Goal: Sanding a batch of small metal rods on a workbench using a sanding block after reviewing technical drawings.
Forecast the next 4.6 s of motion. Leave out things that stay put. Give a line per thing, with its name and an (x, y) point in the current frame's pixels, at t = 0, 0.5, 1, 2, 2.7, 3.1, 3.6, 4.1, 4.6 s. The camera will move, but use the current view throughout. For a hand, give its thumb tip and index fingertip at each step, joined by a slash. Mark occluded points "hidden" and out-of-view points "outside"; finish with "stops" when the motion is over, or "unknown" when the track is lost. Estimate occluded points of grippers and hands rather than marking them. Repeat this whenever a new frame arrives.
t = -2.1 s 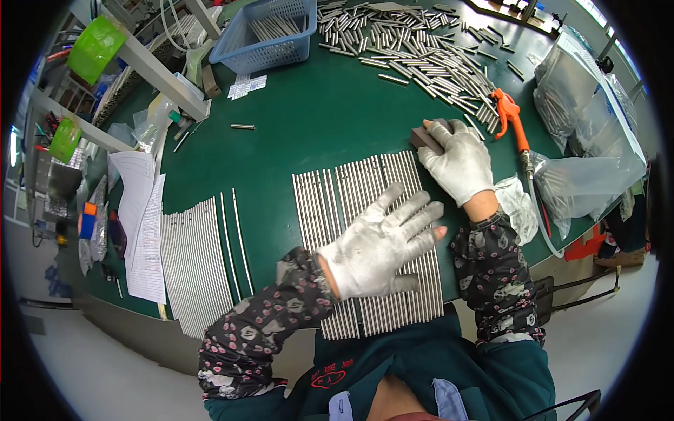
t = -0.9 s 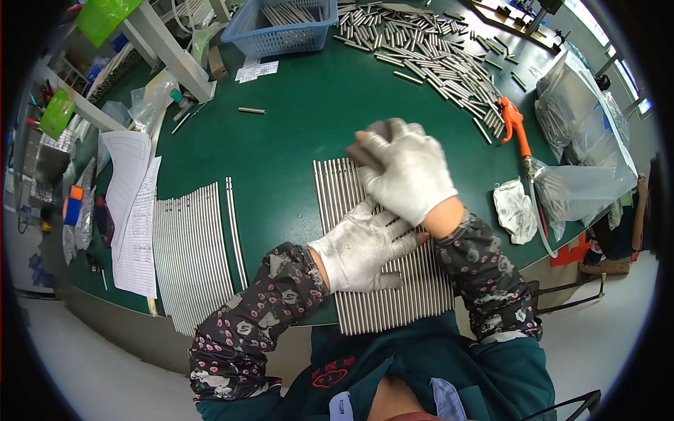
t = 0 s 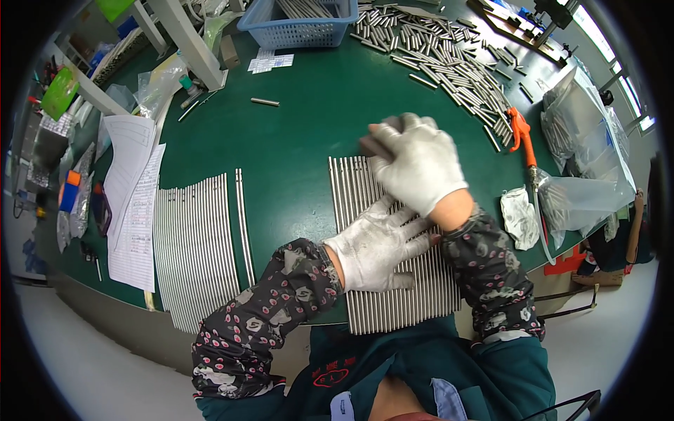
brown sanding block: (379, 139) (377, 146) (367, 141) (443, 138) (401, 146) (373, 146) (399, 145) (357, 156) (404, 140)
left hand: (409, 284)/(432, 236) (410, 283)/(428, 236) (412, 282)/(432, 237) (376, 298)/(407, 243) (406, 287)/(429, 233) (406, 288)/(424, 236) (409, 282)/(423, 234) stops
right hand: (378, 154)/(382, 133) (368, 159)/(371, 142) (370, 152)/(375, 138) (444, 151)/(449, 121) (403, 167)/(403, 131) (379, 165)/(379, 139) (384, 157)/(389, 139) (364, 166)/(370, 142) (397, 154)/(402, 138)

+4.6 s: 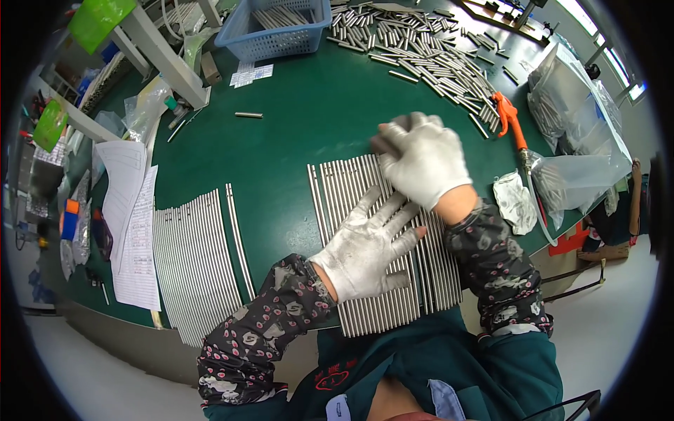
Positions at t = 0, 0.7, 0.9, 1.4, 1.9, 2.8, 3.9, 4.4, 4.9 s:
brown sanding block: (386, 138) (440, 125) (444, 125) (400, 146) (397, 144) (444, 136) (422, 138) (444, 135) (442, 134)
batch of long metal rods: (388, 241) (383, 236) (381, 237) (379, 240) (380, 240) (378, 237) stops
left hand: (405, 279)/(417, 228) (411, 277)/(428, 221) (429, 271)/(447, 219) (432, 266)/(443, 221) (435, 267)/(447, 216) (416, 274)/(433, 221) (424, 269)/(435, 220) (423, 268)/(441, 214) (415, 261)/(432, 210)
right hand: (381, 152)/(385, 136) (438, 137)/(446, 108) (441, 138)/(448, 109) (411, 157)/(409, 132) (408, 158)/(409, 132) (441, 148)/(442, 128) (418, 153)/(419, 134) (442, 146)/(445, 128) (439, 148)/(442, 127)

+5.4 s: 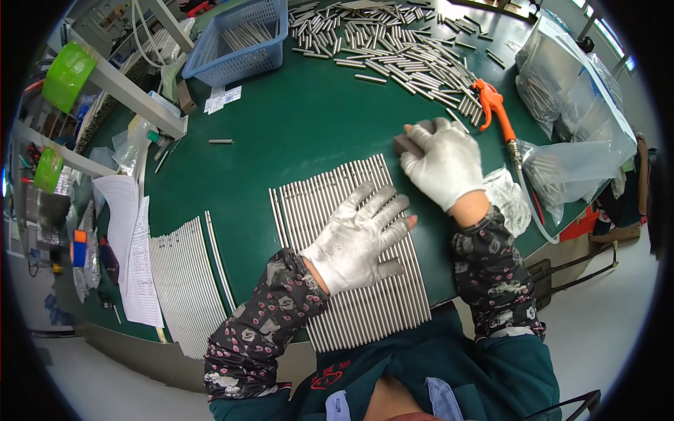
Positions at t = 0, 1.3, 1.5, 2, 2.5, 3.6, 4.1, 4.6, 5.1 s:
left hand: (397, 271)/(410, 218) (392, 272)/(407, 218) (404, 305)/(420, 245) (417, 316)/(432, 255) (429, 324)/(434, 270) (428, 329)/(430, 271) (388, 345)/(382, 274) (395, 344)/(386, 276) (360, 319)/(320, 266)
right hand: (399, 150)/(403, 134) (414, 147)/(417, 122) (412, 148)/(415, 123) (409, 147)/(411, 121) (410, 145)/(412, 120) (407, 144)/(411, 117) (413, 144)/(415, 117) (415, 144)/(416, 114) (418, 148)/(419, 116)

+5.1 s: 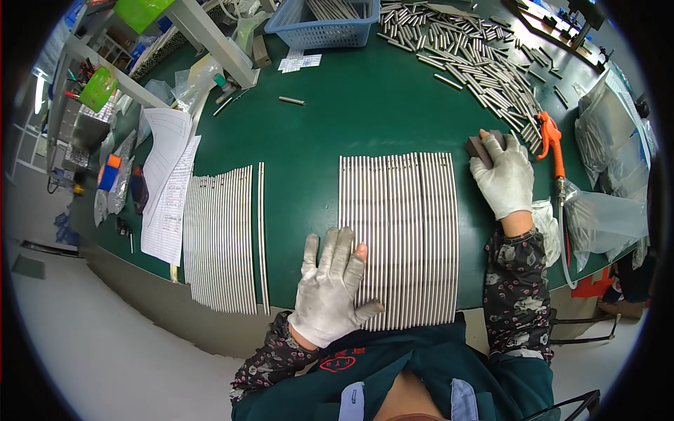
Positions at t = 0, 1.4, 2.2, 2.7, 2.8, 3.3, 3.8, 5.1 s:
brown sanding block: (482, 148) (482, 149) (482, 149) (368, 149) (358, 152) (369, 146) (381, 141) (345, 153)
left hand: (382, 307)/(361, 245) (375, 319)/(369, 258) (388, 282)/(377, 216) (388, 275)/(375, 212) (390, 275)/(375, 213) (396, 275)/(377, 213) (395, 276)/(377, 215) (390, 274)/(371, 212)
right hand: (478, 161)/(485, 132) (480, 163)/(486, 134) (478, 162)/(484, 133) (370, 169)/(371, 136) (359, 170)/(361, 137) (364, 161)/(371, 137) (368, 158)/(376, 136) (345, 164)/(351, 143)

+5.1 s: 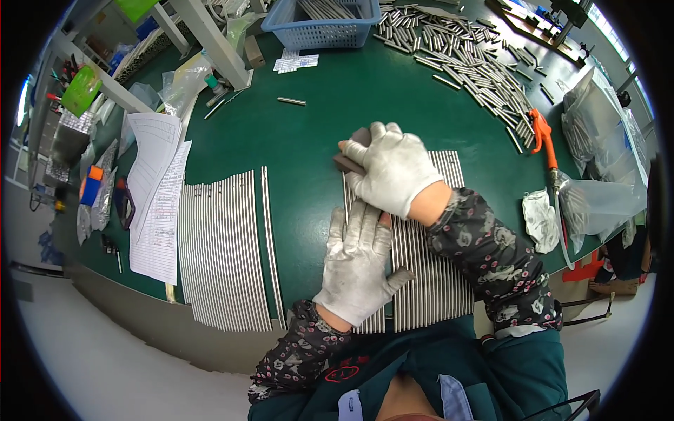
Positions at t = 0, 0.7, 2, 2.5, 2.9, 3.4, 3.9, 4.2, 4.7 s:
brown sanding block: (353, 154) (378, 132) (363, 132) (403, 132) (382, 138) (376, 150) (348, 158) (348, 157) (371, 146)
right hand: (355, 166)/(357, 143) (383, 153)/(374, 124) (374, 158)/(350, 131) (403, 151)/(401, 118) (371, 154)/(377, 129) (365, 162)/(371, 142) (351, 168)/(356, 142) (349, 167)/(353, 140) (368, 161)/(372, 138)

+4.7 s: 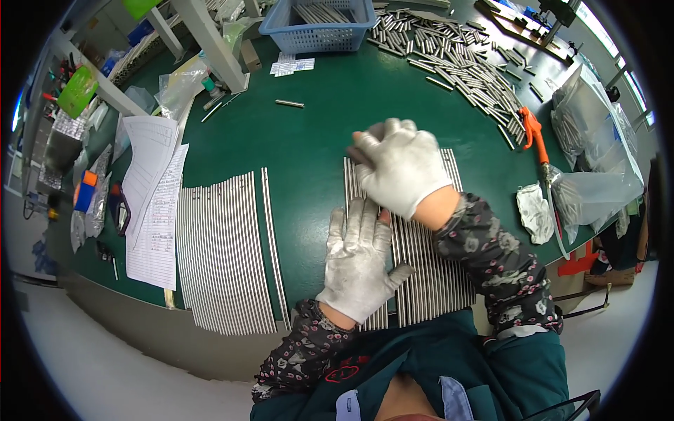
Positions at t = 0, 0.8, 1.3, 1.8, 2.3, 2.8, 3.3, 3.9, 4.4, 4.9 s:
brown sanding block: (364, 146) (478, 163) (474, 166) (475, 165) (364, 156) (366, 154) (373, 146) (356, 147) (472, 146) (476, 159)
left hand: (408, 269)/(382, 211) (391, 276)/(376, 212) (387, 279)/(368, 214) (392, 273)/(378, 207) (398, 268)/(379, 208) (401, 269)/(379, 209) (400, 267)/(379, 207) (401, 267)/(375, 208) (394, 269)/(375, 208) (411, 287)/(411, 223)
right hand: (362, 160)/(365, 138) (475, 177)/(482, 146) (474, 180)/(480, 149) (473, 179)/(480, 147) (367, 172)/(368, 140) (365, 165)/(369, 141) (365, 167)/(368, 134) (356, 161)/(359, 134) (469, 158)/(473, 126) (474, 172)/(481, 140)

